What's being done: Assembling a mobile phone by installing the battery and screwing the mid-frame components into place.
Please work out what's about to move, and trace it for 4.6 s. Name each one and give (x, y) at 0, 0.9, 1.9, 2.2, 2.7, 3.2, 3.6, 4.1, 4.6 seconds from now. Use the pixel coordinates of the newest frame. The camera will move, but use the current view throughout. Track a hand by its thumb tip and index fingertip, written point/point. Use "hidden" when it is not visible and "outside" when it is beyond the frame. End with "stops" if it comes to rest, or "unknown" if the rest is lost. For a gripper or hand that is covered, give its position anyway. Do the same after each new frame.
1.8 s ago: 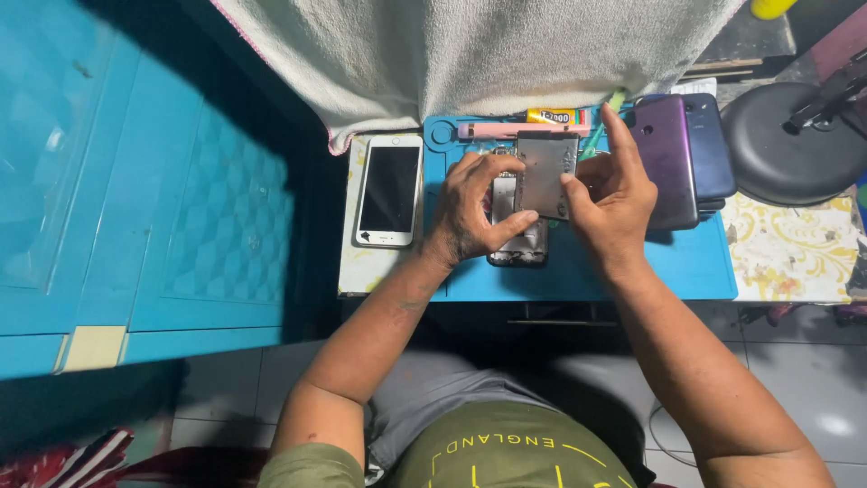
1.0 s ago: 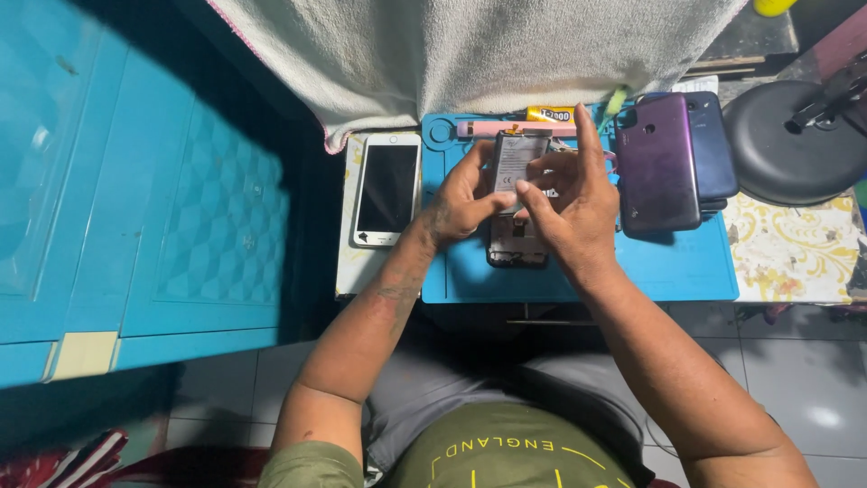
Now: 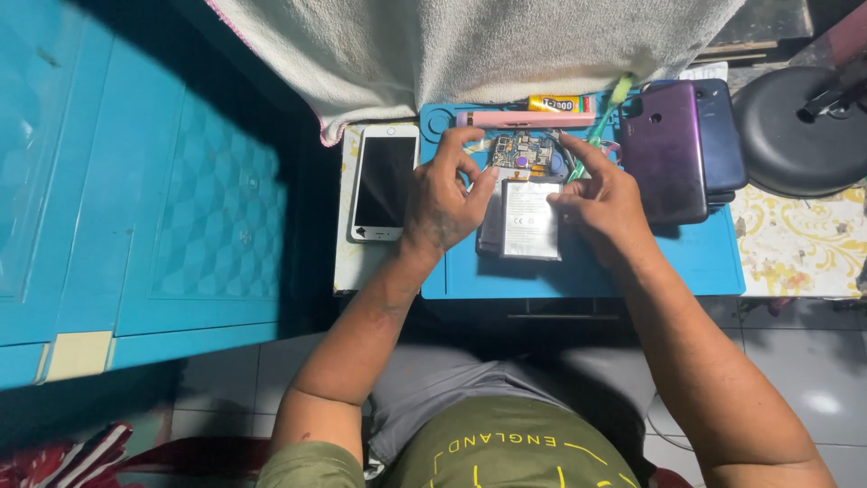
phone battery with white label: (531, 220) (527, 219) (523, 212) (524, 210) (525, 211) (523, 206) stops
left hand: (494, 173)/(482, 138) (518, 228)/(505, 189) (523, 238)/(500, 202) (525, 237)/(501, 201) (529, 251)/(504, 201) (528, 243)/(501, 198) (527, 246)/(502, 199) (522, 233)/(500, 193) (502, 196)/(497, 169)
right hand: (554, 208)/(565, 150) (550, 196)/(561, 134) (559, 205)/(557, 180) (554, 221)/(545, 206) (542, 236)/(527, 226) (542, 242)/(524, 224) (542, 239)/(523, 226) (536, 236)/(521, 223) (532, 231)/(527, 208)

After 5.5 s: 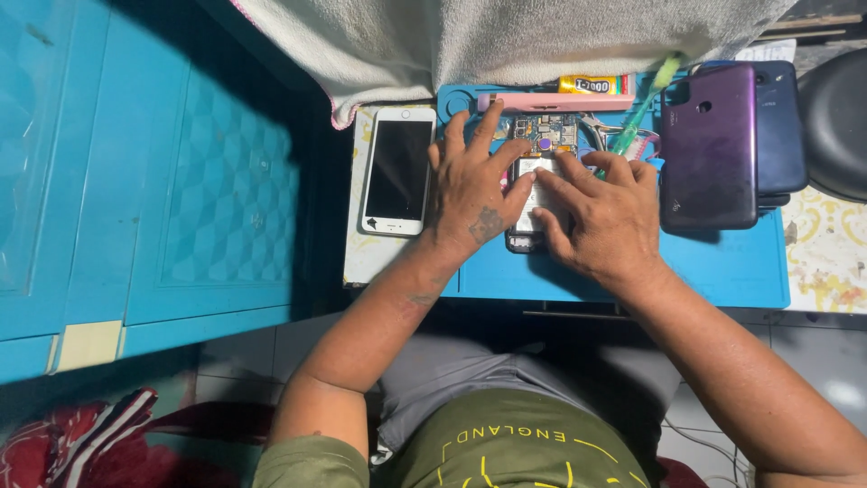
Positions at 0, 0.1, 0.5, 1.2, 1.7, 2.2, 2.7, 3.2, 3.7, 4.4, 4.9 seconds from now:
left hand: (526, 177)/(526, 151) (525, 178)/(530, 142) (526, 179)/(530, 156) (527, 178)/(528, 156) (527, 177)/(529, 158) (526, 177)/(526, 161) (520, 173)/(525, 159) (515, 173)/(526, 160) (513, 168)/(529, 144) (515, 179)/(517, 120) (509, 145)/(488, 97)

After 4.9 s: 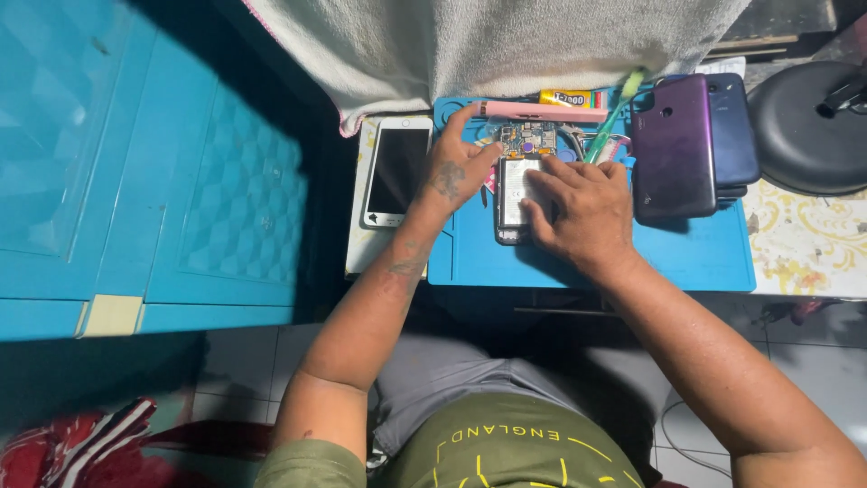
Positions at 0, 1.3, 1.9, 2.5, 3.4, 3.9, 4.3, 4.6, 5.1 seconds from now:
phone battery with white label: (523, 194) (527, 191) (525, 192) (527, 189) (526, 185) (524, 188) (528, 188) (536, 183) (539, 175)
open phone body with exposed circuit board: (526, 183) (529, 179) (528, 179) (526, 176) (526, 172) (522, 175) (526, 175) (534, 170) (538, 161)
left hand: (497, 149)/(479, 109) (519, 148)/(514, 124) (514, 152)/(508, 123) (511, 148)/(504, 121) (506, 138)/(498, 115) (507, 144)/(497, 118) (512, 143)/(503, 121) (515, 137)/(515, 120) (533, 159)/(535, 134)
right hand: (523, 197)/(528, 177) (524, 196)/(535, 173) (525, 195)/(533, 173) (549, 178)/(554, 151) (547, 170)/(565, 117) (543, 168)/(562, 106) (545, 170)/(567, 106) (553, 165)/(582, 101) (578, 155)/(604, 102)

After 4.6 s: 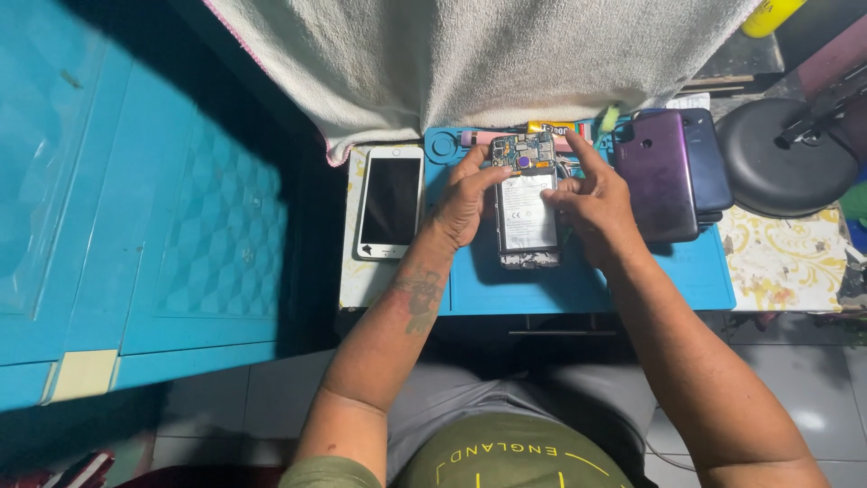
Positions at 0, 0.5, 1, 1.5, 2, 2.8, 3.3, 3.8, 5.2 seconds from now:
phone battery with white label: (528, 211) (532, 204) (536, 202) (532, 207) (531, 202) (534, 197) (535, 195) (532, 193) hidden
open phone body with exposed circuit board: (527, 199) (531, 191) (532, 188) (529, 193) (528, 189) (529, 185) (529, 184) (527, 181) (515, 198)
purple phone back cover: (657, 176) (657, 176) (657, 176) (657, 176) (657, 176) (654, 177) (662, 176) (642, 157) (543, 173)
left hand: (508, 168)/(506, 152) (527, 190)/(528, 166) (537, 185)/(538, 163) (538, 155)/(519, 151) (530, 155)/(512, 153) (507, 164)/(521, 159) (507, 163)/(518, 160) (504, 162)/(518, 158) (501, 146)/(520, 163)
right hand: (545, 195)/(569, 134) (569, 185)/(590, 136) (560, 201)/(571, 153) (556, 207)/(559, 157) (559, 203)/(567, 155) (676, 204)/(692, 161) (714, 198)/(765, 138) (694, 194)/(764, 142) (588, 202)/(631, 152)

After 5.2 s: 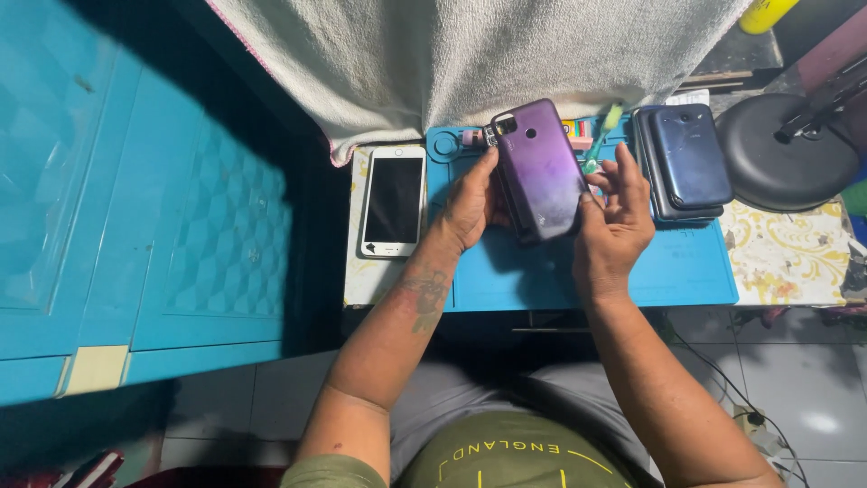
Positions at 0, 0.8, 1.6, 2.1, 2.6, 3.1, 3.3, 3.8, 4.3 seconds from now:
phone battery with white label: hidden hidden (531, 186) (511, 167) (516, 176) (516, 176) (514, 175) (511, 171) (498, 167)
open phone body with exposed circuit board: (515, 197) (510, 197) (527, 175) (504, 156) (510, 164) (509, 165) (507, 164) (505, 161) (490, 156)
purple phone back cover: (542, 171) (533, 174) (628, 152) (645, 159) (721, 157) (709, 155) (703, 152) (687, 155) (692, 158)
left hand: (500, 145)/(520, 162) (509, 155)/(511, 146) (486, 142)/(509, 131) (451, 131)/(484, 120) (479, 137)/(493, 127) (478, 140)/(490, 130) (476, 138)/(490, 126) (470, 136)/(487, 127) (455, 125)/(474, 121)
right hand: (587, 199)/(628, 148) (578, 204)/(610, 150) (670, 193)/(718, 146) (691, 199)/(725, 152) (772, 195)/(802, 140) (739, 193)/(750, 150) (732, 193)/(744, 147) (731, 183)/(755, 145) (550, 210)/(548, 185)

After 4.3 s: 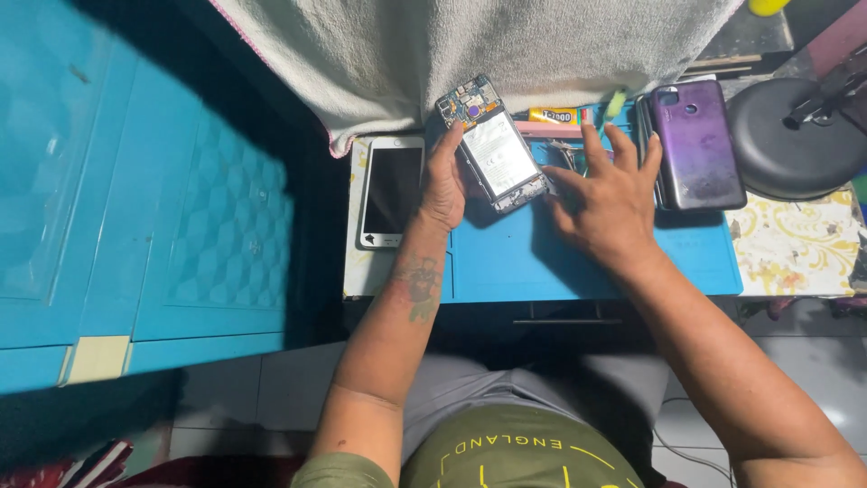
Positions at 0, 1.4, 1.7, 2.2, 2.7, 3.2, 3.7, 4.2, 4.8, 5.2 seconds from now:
phone battery with white label: (500, 155) (497, 151) (494, 149) (495, 149) (496, 148) (503, 157) (506, 158) (507, 172) (506, 177) (504, 180)
open phone body with exposed circuit board: (492, 144) (489, 140) (486, 139) (487, 141) (488, 140) (495, 146) (499, 148) (503, 159) (505, 163) (503, 166)
black mid-frame cover with camera lens: hidden hidden (554, 181) (568, 161) (576, 130) (587, 129) (563, 133) (555, 123) (509, 118) (507, 119)
left hand: (456, 111)/(475, 107) (457, 105)/(472, 115) (452, 112)/(471, 111) (454, 112)/(471, 106) (456, 110)/(474, 109) (477, 116)/(485, 122) (480, 121)/(486, 123) (470, 120)/(474, 110) (479, 113)/(489, 105) (476, 117)/(494, 115)
right hand: (553, 198)/(551, 172) (543, 193)/(548, 159) (542, 205)/(547, 171) (553, 171)/(558, 167) (586, 129)/(591, 125) (604, 113)/(606, 119) (574, 141)/(574, 111) (573, 125)/(573, 99) (539, 112)/(536, 90) (534, 115)/(528, 91)

